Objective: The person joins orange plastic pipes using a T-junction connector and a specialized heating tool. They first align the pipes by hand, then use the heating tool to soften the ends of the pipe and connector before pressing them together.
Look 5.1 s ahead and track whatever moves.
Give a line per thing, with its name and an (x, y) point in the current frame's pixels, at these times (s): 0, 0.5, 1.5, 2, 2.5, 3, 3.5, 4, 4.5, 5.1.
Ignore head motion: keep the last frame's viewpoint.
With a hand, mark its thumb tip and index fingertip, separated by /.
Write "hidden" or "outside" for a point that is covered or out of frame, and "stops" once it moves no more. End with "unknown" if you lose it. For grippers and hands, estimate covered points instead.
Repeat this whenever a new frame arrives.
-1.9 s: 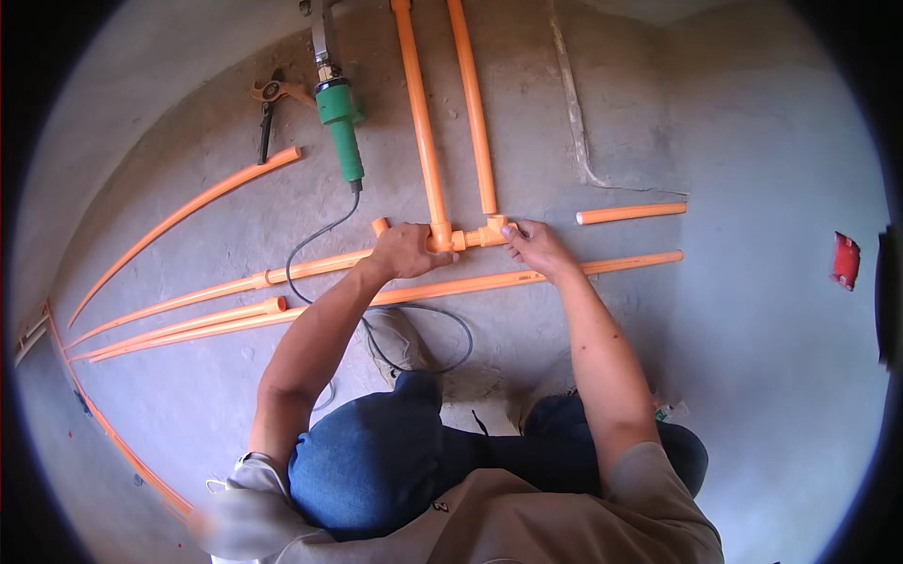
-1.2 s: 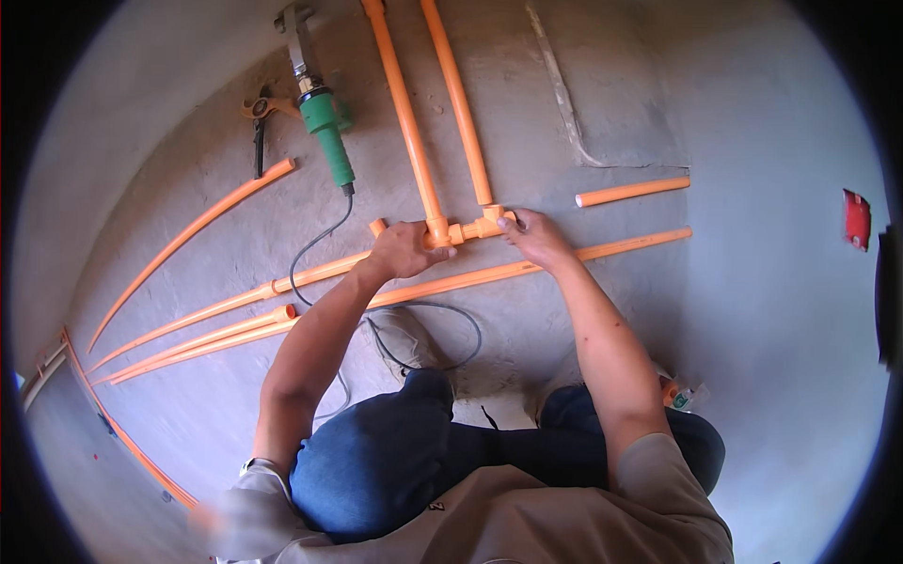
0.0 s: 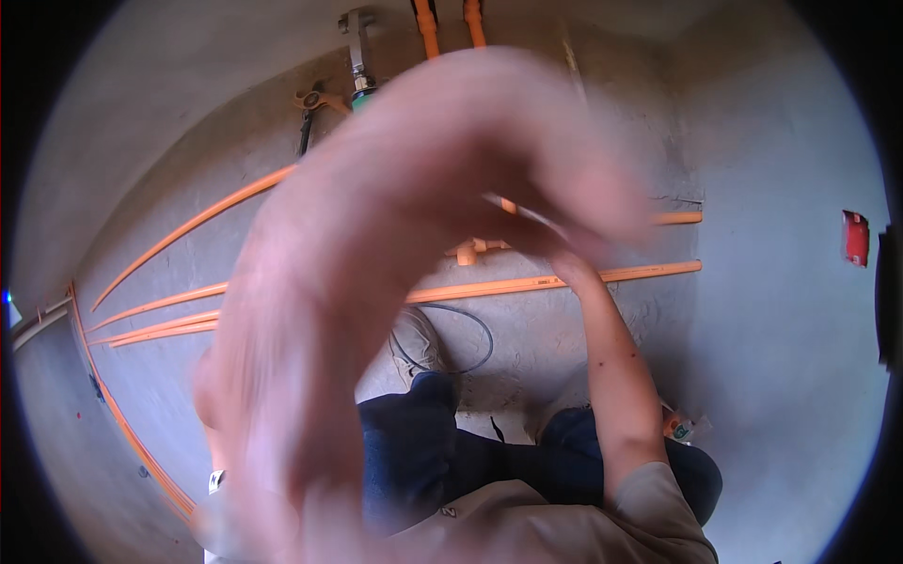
long orange pipe with T-connector: (205, 292) (365, 260) (364, 260) (364, 261) (366, 261) (358, 265) (358, 264) (356, 264) (359, 264) (365, 261)
left hand: (562, 438)/(572, 194) (472, 249)/(447, 222) (481, 258)/(451, 249) (483, 257)/(448, 250) (481, 258)/(449, 249) (474, 260)/(445, 247) (469, 257)/(445, 246) (469, 257)/(441, 246) (472, 258)/(440, 246) (482, 253)/(452, 242)
right hand: (536, 228)/(538, 223) (521, 240)/(529, 236) (509, 248)/(520, 231) (512, 248)/(520, 229) (509, 248)/(519, 229) (508, 241)/(519, 235) (506, 234)/(514, 234) (506, 234)/(517, 234) stops

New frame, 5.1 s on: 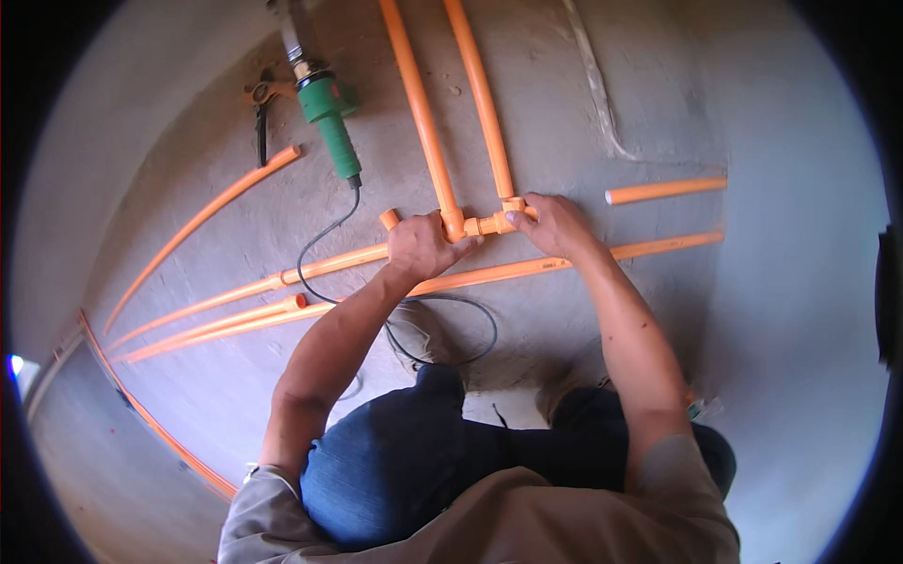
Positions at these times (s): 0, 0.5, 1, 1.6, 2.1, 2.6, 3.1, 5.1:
long orange pipe with T-connector: (351, 259) (347, 262) (348, 261) (349, 260) (337, 265) (326, 266) (326, 266) (349, 255)
short orange pipe offcut: (392, 223) (392, 223) (392, 223) (392, 223) (402, 239) (398, 234) (409, 191) (440, 221)
left hand: (479, 237)/(445, 223) (475, 240)/(439, 227) (478, 238)/(442, 228) (478, 237)/(439, 227) (402, 221)/(387, 207) (385, 218)/(371, 217) (419, 190)/(401, 182) (466, 233)/(440, 210)
right hand: (510, 213)/(524, 205) (510, 220)/(529, 212) (510, 214)/(534, 205) (508, 217)/(528, 205) (524, 212)/(528, 202) (496, 223)/(513, 246) (452, 246)/(467, 250) (514, 209)/(539, 210)

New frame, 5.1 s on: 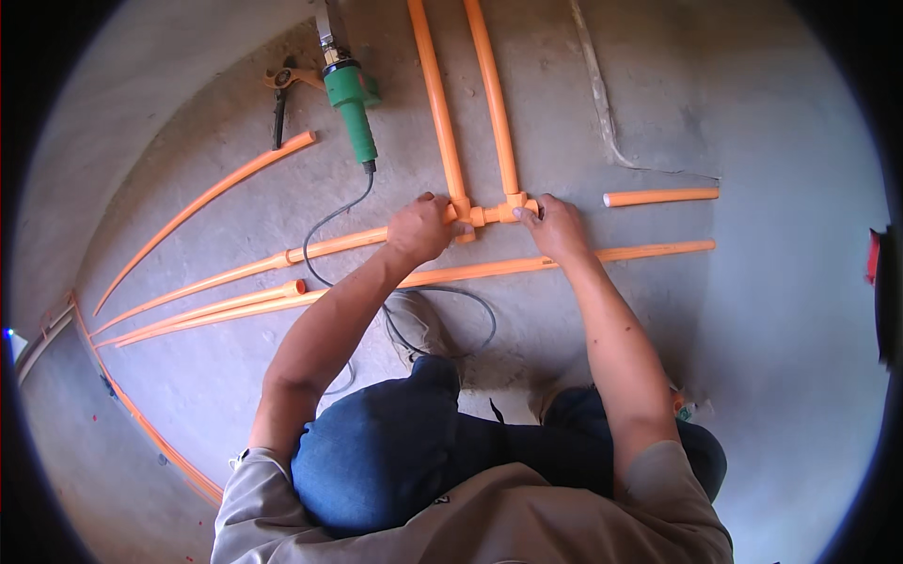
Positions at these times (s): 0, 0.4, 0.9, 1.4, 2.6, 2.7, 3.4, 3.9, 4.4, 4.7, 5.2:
short orange pipe offcut: (447, 214) (449, 214) (448, 214) (447, 214) (420, 223) (414, 224) (437, 222) (443, 223) stops
left hand: (471, 227)/(447, 205) (470, 225)/(448, 207) (469, 227)/(445, 209) (468, 227)/(445, 208) (433, 232)/(423, 217) (426, 231)/(416, 217) (444, 233)/(441, 211) stops

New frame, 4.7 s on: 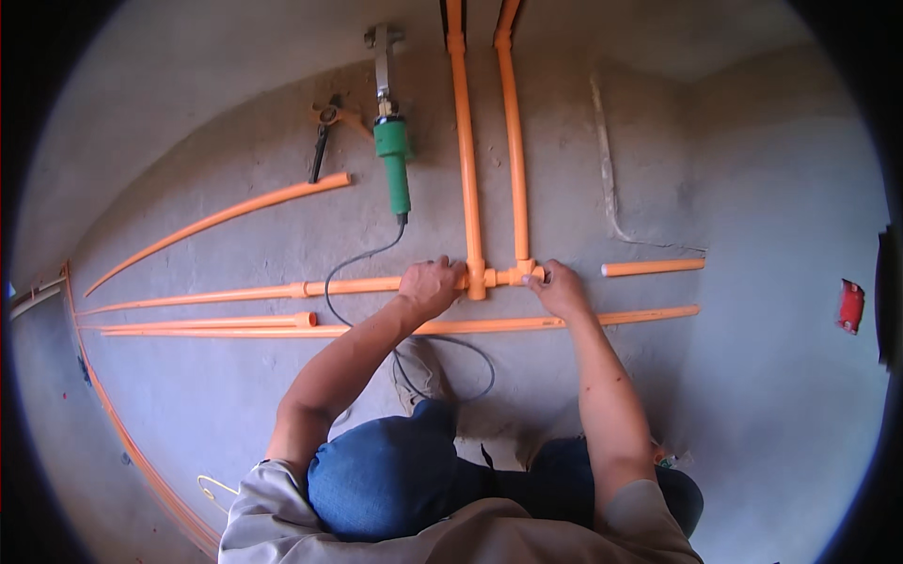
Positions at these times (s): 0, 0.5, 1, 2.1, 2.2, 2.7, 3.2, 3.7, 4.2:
right hand: (525, 274)/(544, 274) (528, 272)/(546, 272) (530, 272)/(544, 269) (528, 271)/(544, 271) (529, 270)/(545, 270) (520, 242)/(534, 246) (522, 241)/(534, 244) (519, 240)/(531, 245) (538, 243)/(546, 244)

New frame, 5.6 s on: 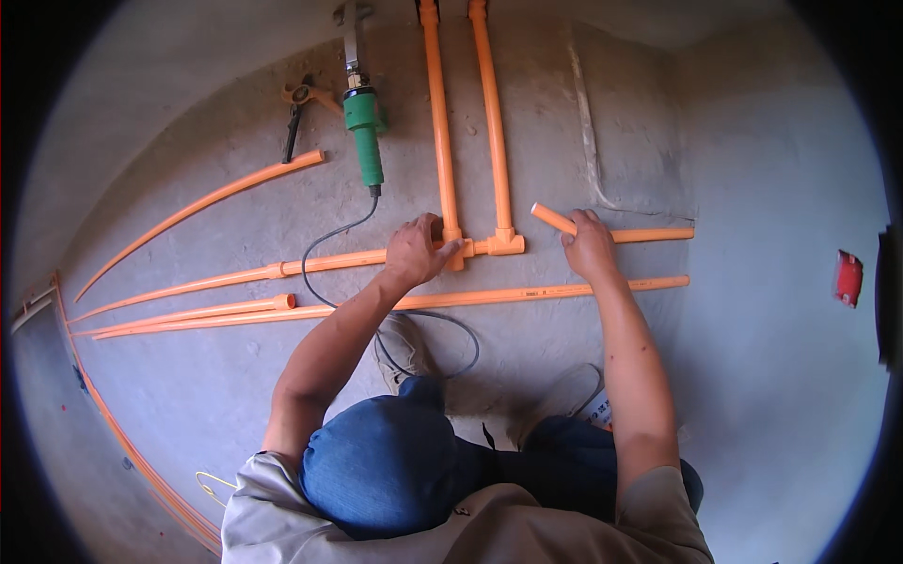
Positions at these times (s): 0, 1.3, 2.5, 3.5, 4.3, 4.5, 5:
short orange pipe offcut: (559, 221) (519, 186) (510, 175) stops
left hand: (457, 240)/(434, 221) (496, 216)/(504, 207) (498, 204)/(510, 197) (441, 268)/(429, 233) (434, 265)/(421, 233) (437, 261)/(422, 234) (461, 257)/(438, 238)
right hand: (567, 232)/(572, 215) (544, 190)/(537, 176) (551, 221)/(560, 199) (528, 267)/(535, 251) (515, 267)/(525, 252) (515, 263)/(528, 248) (506, 250)/(517, 242)

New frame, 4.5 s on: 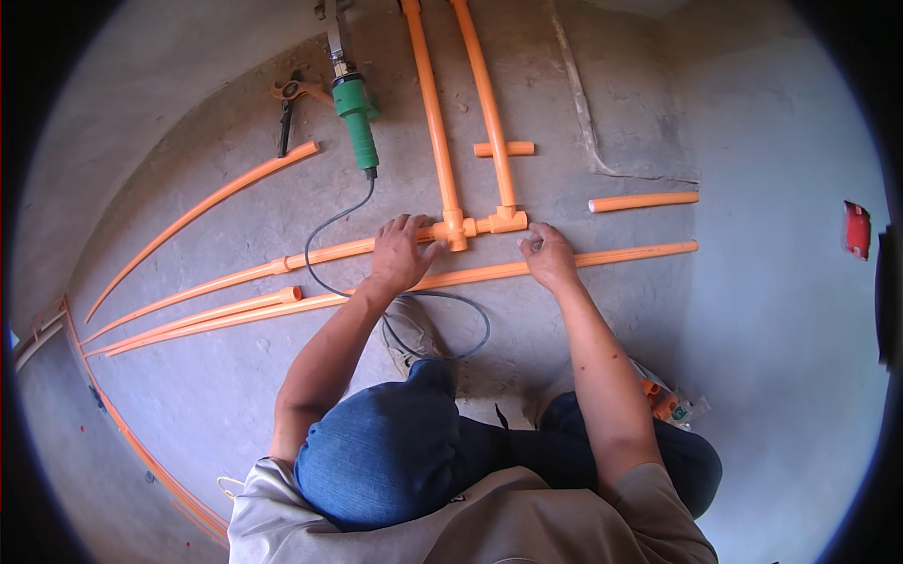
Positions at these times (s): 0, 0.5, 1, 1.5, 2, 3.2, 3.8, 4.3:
long orange pipe with T-connector: (350, 248) (352, 249) (354, 247) (355, 247) (355, 250) (355, 251) (340, 254) (326, 270)
left hand: (441, 241)/(423, 215) (465, 235)/(440, 218) (465, 233)/(439, 220) (467, 232)/(438, 217) (462, 231)/(437, 214) (471, 201)/(460, 185) (502, 199)/(502, 194) (502, 195)/(501, 193)
right hand: (520, 238)/(532, 223) (509, 226)/(520, 218) (501, 227)/(518, 220) (507, 226)/(518, 218) (507, 225)/(517, 218) (517, 214)/(513, 214) (510, 216)/(508, 213) (512, 232)/(509, 228)

